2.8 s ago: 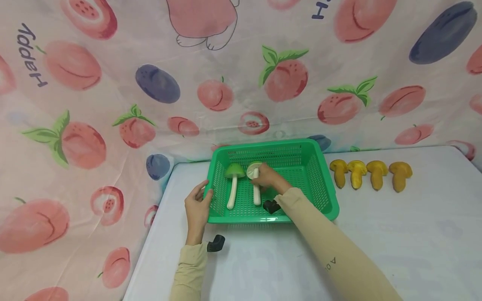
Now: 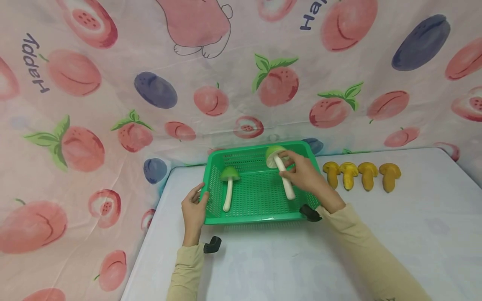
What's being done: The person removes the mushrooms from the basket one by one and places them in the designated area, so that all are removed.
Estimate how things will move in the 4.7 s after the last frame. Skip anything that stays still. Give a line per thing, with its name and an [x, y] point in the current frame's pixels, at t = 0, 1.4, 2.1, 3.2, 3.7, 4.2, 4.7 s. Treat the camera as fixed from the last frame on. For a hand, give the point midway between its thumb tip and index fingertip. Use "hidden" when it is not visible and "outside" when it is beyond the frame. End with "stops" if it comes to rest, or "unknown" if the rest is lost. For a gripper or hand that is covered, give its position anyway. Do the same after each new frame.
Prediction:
green-capped mushroom with white stem: [282, 169] [318, 172] [329, 174] [348, 189] [351, 199] [351, 204] [351, 205]
right hand: [279, 164] [316, 167] [327, 169] [345, 184] [347, 193] [348, 199] [347, 199]

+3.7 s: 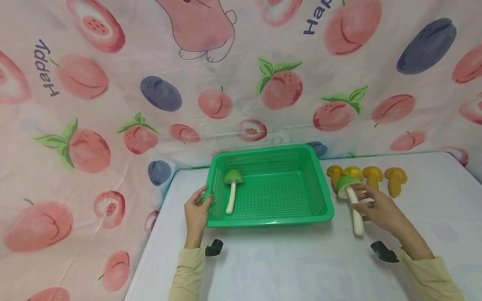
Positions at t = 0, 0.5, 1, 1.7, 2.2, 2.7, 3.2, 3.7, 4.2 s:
right hand: [351, 197] [352, 203] [352, 203] [353, 198] [339, 185] [316, 180] [290, 178] [270, 178] [257, 178]

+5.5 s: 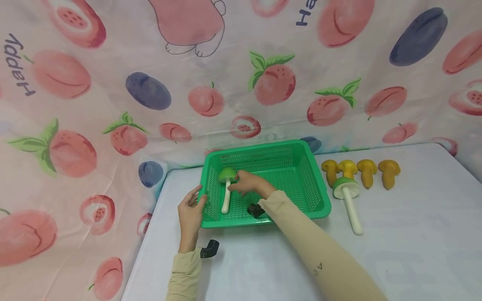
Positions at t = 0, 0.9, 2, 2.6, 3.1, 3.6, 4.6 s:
green-capped mushroom with white stem: [227, 189] [227, 189] [228, 185] [225, 180] [227, 176] [232, 174] [248, 169]
right hand: [233, 182] [227, 189] [229, 188] [226, 183] [228, 180] [234, 177] [250, 173]

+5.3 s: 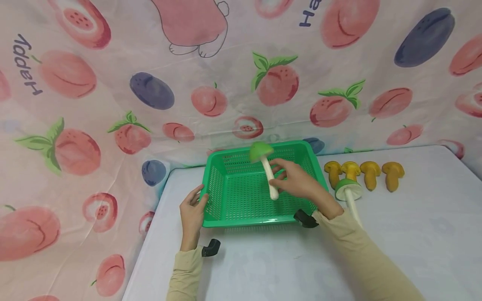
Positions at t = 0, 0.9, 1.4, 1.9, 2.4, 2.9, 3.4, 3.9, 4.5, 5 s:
green-capped mushroom with white stem: [267, 169] [296, 169] [309, 170] [324, 171] [338, 174] [354, 177] [374, 185] [383, 197] [388, 203] [388, 206]
right hand: [269, 173] [297, 175] [311, 175] [323, 177] [338, 179] [354, 183] [376, 191] [385, 202] [390, 209] [390, 212]

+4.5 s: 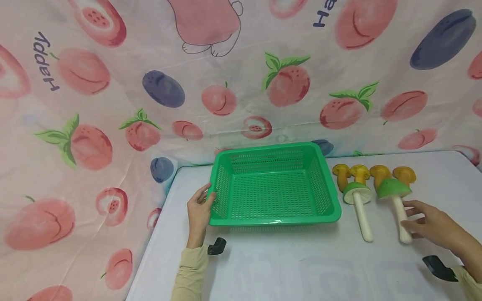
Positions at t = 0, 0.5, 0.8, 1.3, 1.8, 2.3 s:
left hand: [214, 187] [214, 187] [214, 187] [215, 187] [212, 186] [204, 184]
right hand: [401, 214] [400, 217] [399, 217] [403, 213] [403, 207] [397, 198]

